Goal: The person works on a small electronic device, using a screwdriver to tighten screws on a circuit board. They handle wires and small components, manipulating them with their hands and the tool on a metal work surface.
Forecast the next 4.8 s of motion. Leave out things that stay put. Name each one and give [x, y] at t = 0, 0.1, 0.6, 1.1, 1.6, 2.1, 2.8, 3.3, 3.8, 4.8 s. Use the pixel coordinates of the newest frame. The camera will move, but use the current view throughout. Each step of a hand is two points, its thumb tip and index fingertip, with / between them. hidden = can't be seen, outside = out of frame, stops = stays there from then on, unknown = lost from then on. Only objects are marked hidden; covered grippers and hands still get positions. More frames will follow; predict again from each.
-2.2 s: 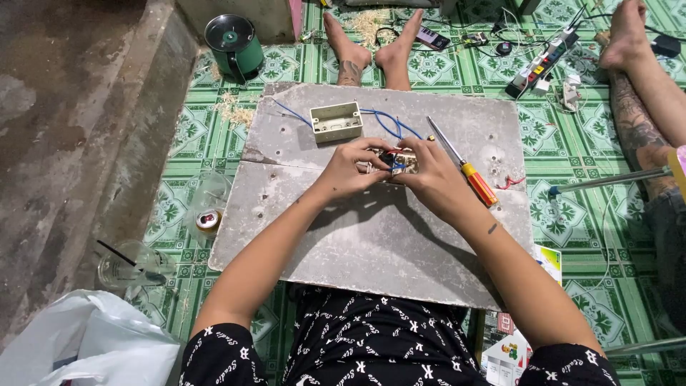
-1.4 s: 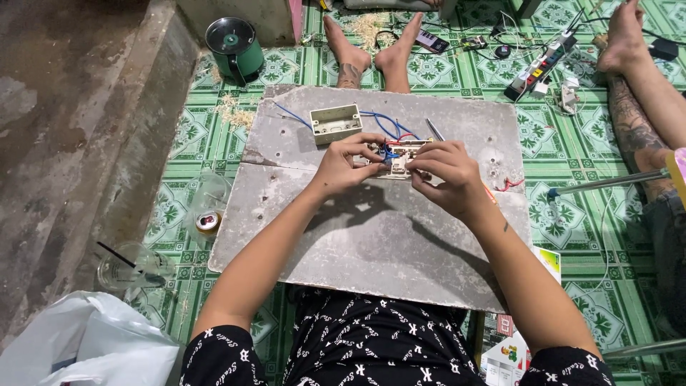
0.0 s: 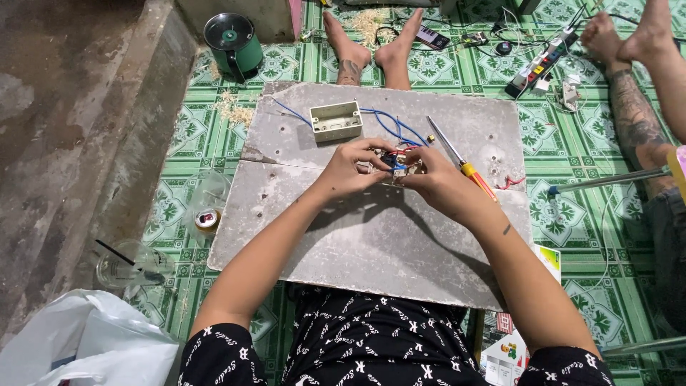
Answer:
left hand: [390, 176]/[392, 168] [390, 176]/[391, 169] [390, 179]/[392, 171] [383, 165]/[384, 156] [386, 167]/[386, 157] [388, 171]/[389, 162] stops
right hand: [406, 184]/[403, 185] [406, 185]/[402, 187] [404, 190]/[400, 186] [408, 177]/[409, 173] [407, 173]/[405, 170] [400, 171]/[399, 168] [399, 171]/[401, 168] [394, 173]/[403, 168] [395, 174]/[398, 170] [407, 173]/[395, 167]

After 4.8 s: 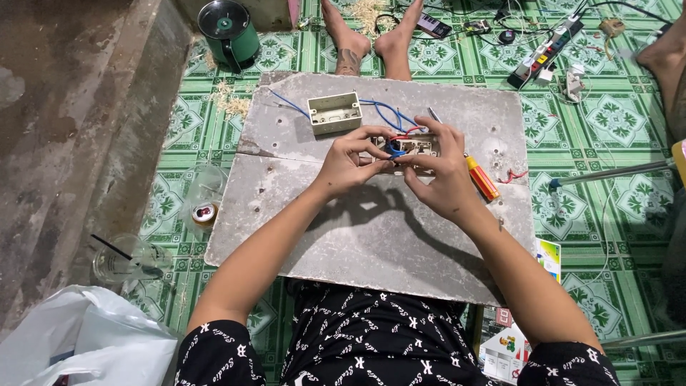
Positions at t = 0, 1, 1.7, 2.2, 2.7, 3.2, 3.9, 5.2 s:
cream socket panel with blue and red wires: [404, 152] [401, 137] [399, 137] [395, 139] [395, 146] [398, 153] stops
red and yellow screwdriver: [467, 158] [464, 157] [476, 120] [494, 95] [527, 125] [492, 144] [484, 150] [480, 151]
left hand: [392, 164]/[393, 154] [382, 149]/[378, 142] [378, 147]/[375, 140] [375, 144]/[369, 148] [377, 149]/[372, 152] [379, 155]/[373, 157] stops
right hand: [407, 167]/[396, 160] [459, 147]/[458, 138] [474, 134]/[480, 120] [514, 102]/[542, 97] [588, 126]/[599, 120] [548, 127]/[563, 123] [538, 137]/[552, 134] [533, 142]/[550, 133]

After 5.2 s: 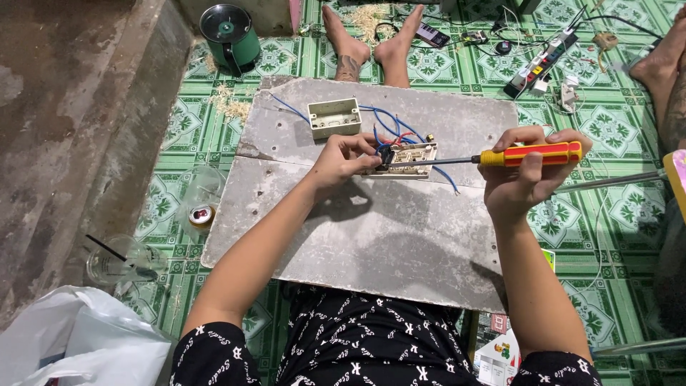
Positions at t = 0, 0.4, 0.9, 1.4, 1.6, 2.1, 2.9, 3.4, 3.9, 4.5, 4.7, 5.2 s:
red and yellow screwdriver: [480, 159] [478, 158] [473, 151] [469, 150] [470, 153] [469, 151] [466, 154] [469, 149] stops
right hand: [533, 151]/[550, 142] [527, 149]/[548, 141] [520, 144]/[562, 124] [525, 149]/[565, 122] [519, 156]/[556, 132] [516, 156]/[565, 123] [522, 146]/[547, 127] [523, 142]/[550, 118] [514, 136]/[551, 121] [513, 138]/[548, 130] stops

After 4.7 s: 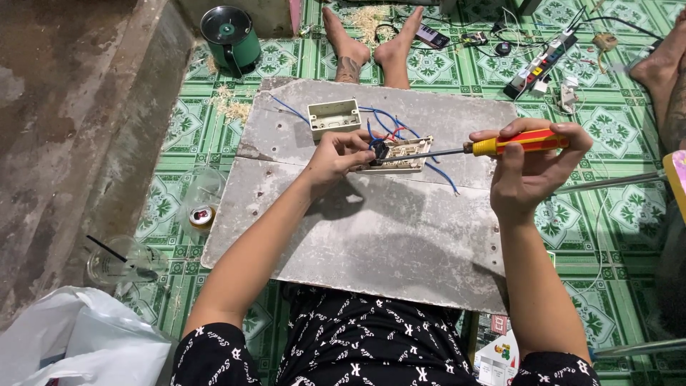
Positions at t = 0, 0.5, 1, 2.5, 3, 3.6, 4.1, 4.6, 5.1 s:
red and yellow screwdriver: [473, 148] [474, 148] [470, 146] [462, 149] [462, 146] stops
right hand: [515, 137]/[548, 132] [518, 136]/[553, 129] [521, 141]/[551, 115] [520, 151]/[545, 116] [524, 140]/[551, 105] [526, 137]/[558, 98] [530, 147]/[544, 108] [526, 146]/[540, 107] [528, 134]/[553, 97]

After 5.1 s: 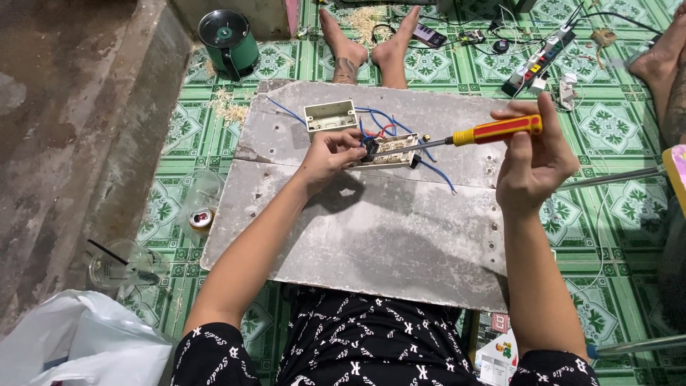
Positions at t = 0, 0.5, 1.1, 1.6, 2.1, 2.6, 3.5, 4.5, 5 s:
right hand: [522, 131]/[546, 94] [514, 141]/[534, 103] [512, 144]/[537, 98] [518, 134]/[547, 97] [517, 147]/[536, 104] [508, 138]/[533, 100] [513, 133]/[537, 94] [520, 141]/[537, 101] [517, 136]/[535, 98]

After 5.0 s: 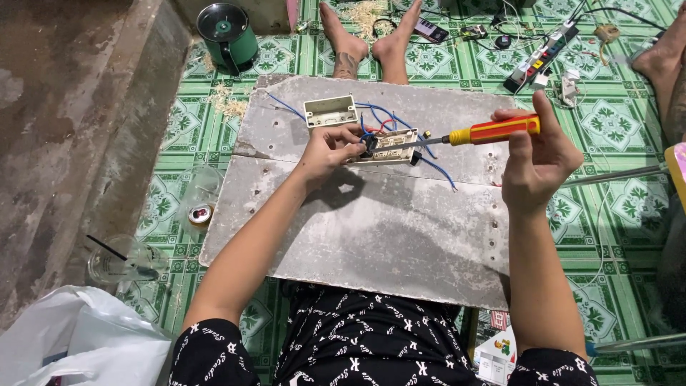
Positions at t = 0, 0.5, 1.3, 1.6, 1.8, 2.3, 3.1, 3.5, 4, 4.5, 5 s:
right hand: [520, 132]/[538, 94] [517, 138]/[535, 98] [516, 134]/[538, 95] [517, 134]/[536, 98] [519, 138]/[544, 96] [509, 141]/[520, 113] [504, 147]/[517, 119] [500, 145]/[513, 128] [518, 130]/[534, 104] [520, 136]/[540, 93] [515, 134]/[525, 111]

